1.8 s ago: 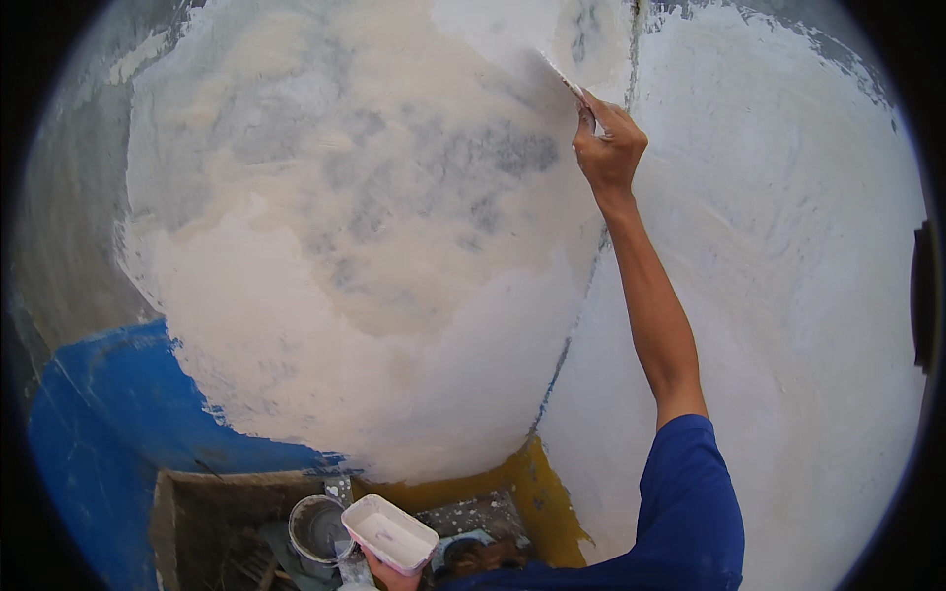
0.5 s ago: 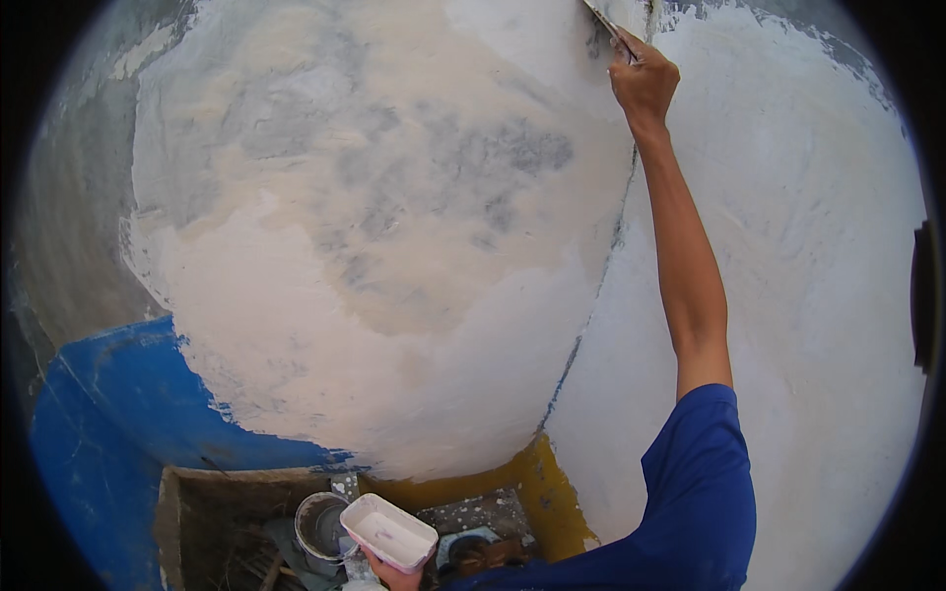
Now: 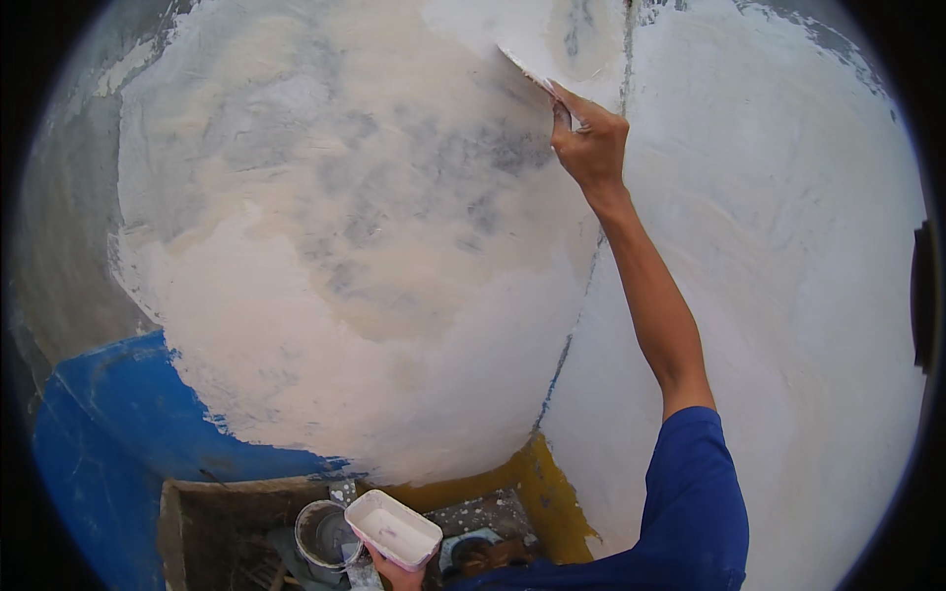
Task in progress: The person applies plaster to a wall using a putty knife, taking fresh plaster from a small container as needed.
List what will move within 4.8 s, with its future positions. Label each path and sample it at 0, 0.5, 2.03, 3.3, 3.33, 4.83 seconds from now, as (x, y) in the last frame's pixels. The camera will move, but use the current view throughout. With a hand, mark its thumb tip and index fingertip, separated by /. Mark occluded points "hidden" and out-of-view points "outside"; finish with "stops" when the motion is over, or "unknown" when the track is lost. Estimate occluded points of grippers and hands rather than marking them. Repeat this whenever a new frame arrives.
red plaster-covered putty knife: (538, 80) (565, 67) (616, 63) (595, 11) (607, 9) (637, 2)
right hand: (555, 104)/(551, 78) (586, 83)/(579, 64) (610, 90)/(612, 69) (609, 34)/(604, 11) (609, 33)/(604, 9) (636, 13)/outside

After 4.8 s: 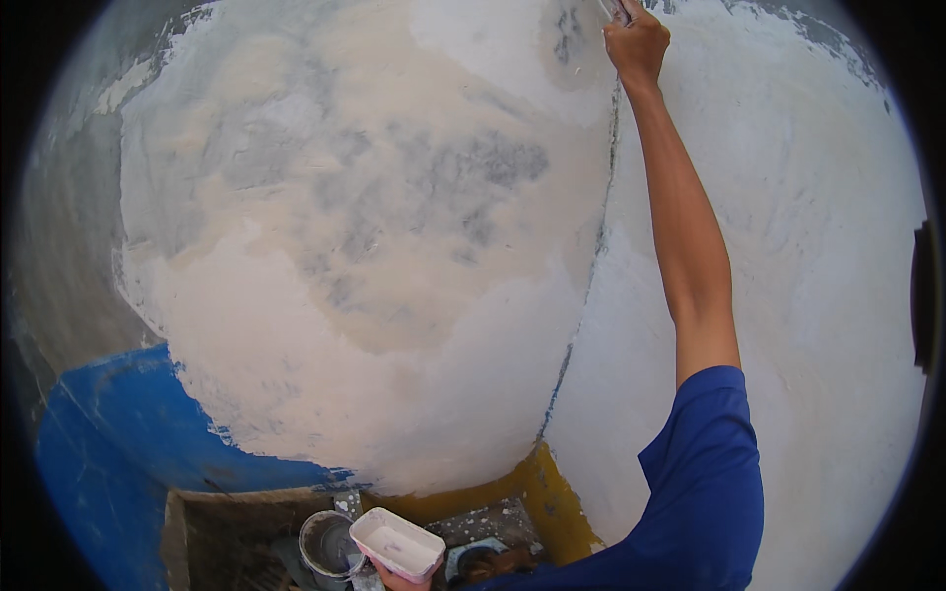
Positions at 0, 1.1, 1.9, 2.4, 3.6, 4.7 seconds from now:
red plaster-covered putty knife: (616, 9) (598, 19) (566, 45) (548, 28) (580, 14) (564, 29)
right hand: (616, 19)/outside (592, 45)/(592, 19) (574, 71)/(574, 44) (557, 57)/(556, 24) (581, 30)/outside (578, 50)/(570, 18)

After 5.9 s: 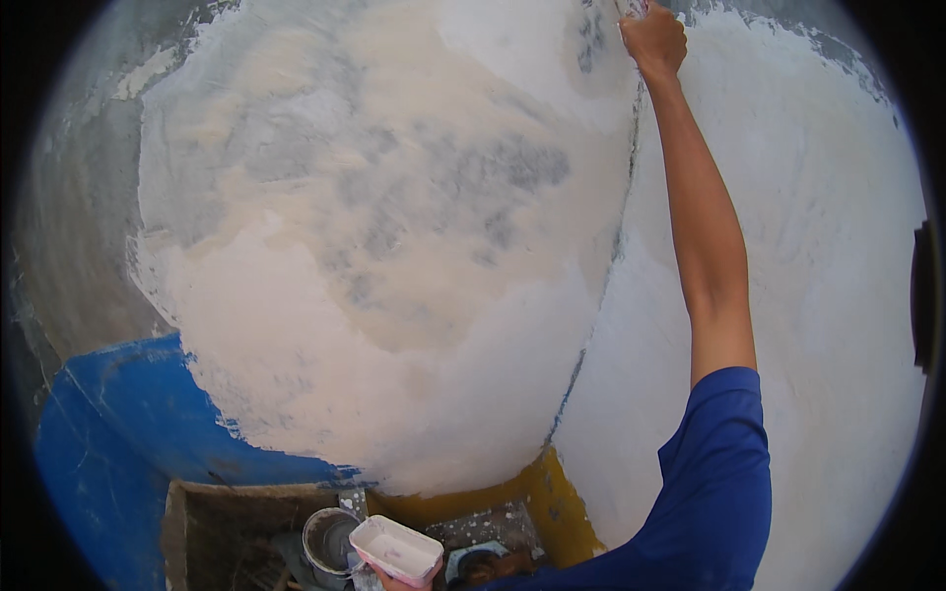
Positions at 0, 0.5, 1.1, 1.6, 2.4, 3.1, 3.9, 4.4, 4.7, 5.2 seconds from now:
red plaster-covered putty knife: (634, 7) (631, 5) (611, 10) (632, 11) (578, 40) (633, 15) (635, 33) (595, 34) (618, 42) (509, 357)
pink and white rectangular plaster container: (396, 551) (401, 547) (407, 542) (407, 542) (413, 541) (416, 541) (420, 533) (414, 544) (416, 539) (414, 535)
right hand: (633, 13)/(639, 9) (634, 21)/(643, 16) (606, 49)/(602, 29) (633, 39)/(635, 17) (595, 64)/(593, 47) (627, 38)/(641, 36) (635, 52)/(640, 44) (607, 67)/(596, 42) (619, 67)/(612, 46) (515, 365)/(513, 353)

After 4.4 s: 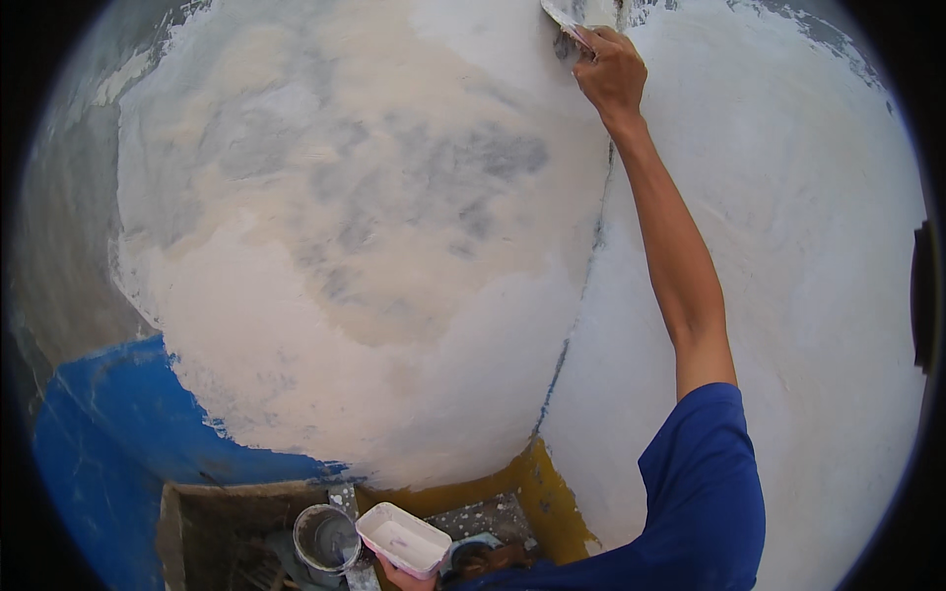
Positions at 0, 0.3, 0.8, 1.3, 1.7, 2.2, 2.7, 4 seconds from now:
red plaster-covered putty knife: (571, 19) (594, 26) (485, 349) (427, 503) (410, 518) (400, 519) (389, 533) (496, 359)
pink and white rectangular plaster container: (404, 539) (405, 534) (402, 530) (406, 519) (400, 519) (396, 529) (394, 527) (419, 522)
left hand: (377, 553)/(394, 533) (377, 548)/(393, 527) (370, 543)/(386, 519) (366, 531)/(391, 505) (366, 535)/(386, 508) (362, 545)/(378, 516) (361, 545)/(372, 517) (384, 529)/(405, 509)
right hand: (584, 52)/(572, 27) (595, 51)/(588, 30) (492, 357)/(490, 344) (435, 509)/(433, 501) (428, 528)/(416, 514) (412, 527)/(410, 518) (410, 537)/(406, 529) (519, 355)/(502, 343)

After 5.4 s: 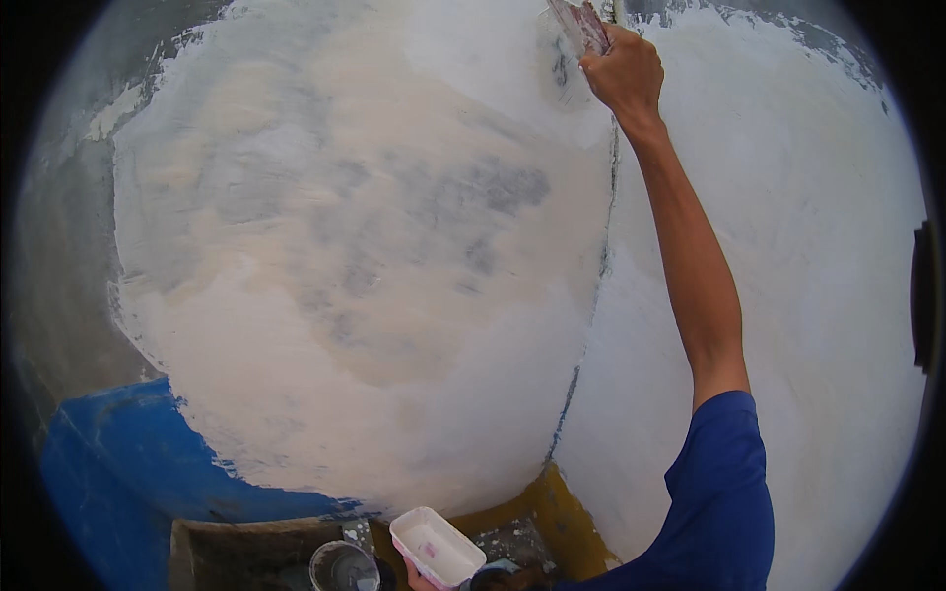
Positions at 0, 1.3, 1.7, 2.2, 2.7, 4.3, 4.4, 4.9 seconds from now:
red plaster-covered putty knife: (579, 27) (557, 117) (520, 130) (550, 95) (554, 142) (558, 92) (574, 80) (588, 57)
right hand: (593, 54)/(596, 44) (584, 136)/(573, 112) (542, 159)/(536, 137) (577, 123)/(562, 97) (572, 164)/(565, 140) (571, 119)/(561, 94) (575, 115)/(566, 90) (606, 82)/(598, 59)

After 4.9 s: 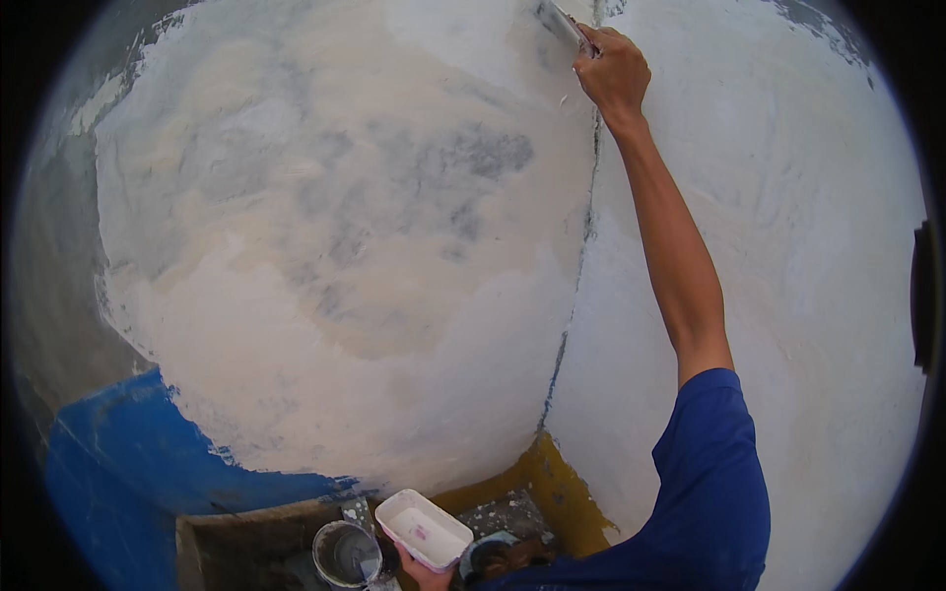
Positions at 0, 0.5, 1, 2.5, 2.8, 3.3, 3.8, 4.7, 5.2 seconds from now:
red plaster-covered putty knife: (565, 27) (569, 64) (542, 20) (540, 66) (586, 17) (549, 51) outside (558, 15) (579, 40)
right hand: (583, 50)/(575, 28) (581, 91)/(577, 70) (569, 42)/(555, 16) (548, 91)/(545, 69) (585, 43)/(588, 22) (560, 77)/(549, 51) outside (579, 46)/(573, 21) (592, 70)/(588, 48)

